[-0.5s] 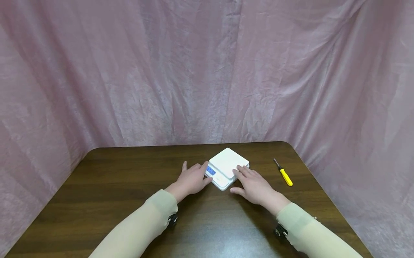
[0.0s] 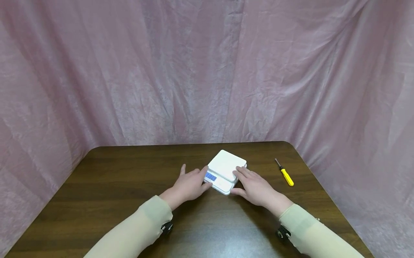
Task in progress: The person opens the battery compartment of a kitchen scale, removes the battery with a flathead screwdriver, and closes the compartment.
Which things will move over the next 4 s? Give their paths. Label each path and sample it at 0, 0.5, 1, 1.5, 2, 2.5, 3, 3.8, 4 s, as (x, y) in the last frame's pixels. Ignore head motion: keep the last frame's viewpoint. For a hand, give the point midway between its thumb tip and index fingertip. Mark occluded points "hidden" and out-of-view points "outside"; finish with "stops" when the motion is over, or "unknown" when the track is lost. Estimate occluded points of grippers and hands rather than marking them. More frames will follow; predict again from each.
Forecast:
left hand: (207, 176) (209, 181) (208, 175) (211, 172) (209, 177) (209, 176) (209, 168) (210, 165) (209, 162)
right hand: (231, 181) (231, 181) (234, 173) (233, 174) (230, 173) (229, 170) (229, 168) (229, 165) (230, 163)

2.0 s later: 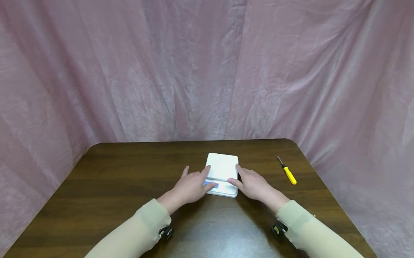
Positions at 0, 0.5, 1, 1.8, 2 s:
left hand: (211, 175) (210, 174) (210, 166) (211, 163) (211, 160)
right hand: (232, 172) (231, 169) (231, 166) (231, 163) (232, 161)

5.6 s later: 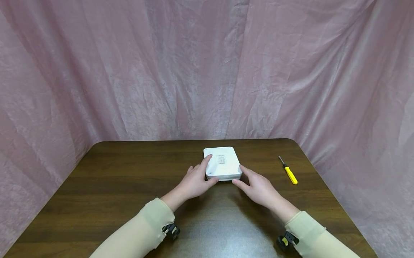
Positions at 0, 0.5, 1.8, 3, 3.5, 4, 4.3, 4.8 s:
left hand: (213, 166) (213, 169) (209, 151) (210, 153) (210, 156) (207, 161) (206, 162) (206, 166)
right hand: (235, 172) (235, 174) (229, 183) (231, 186) (234, 185) (236, 183) (236, 181) (237, 178)

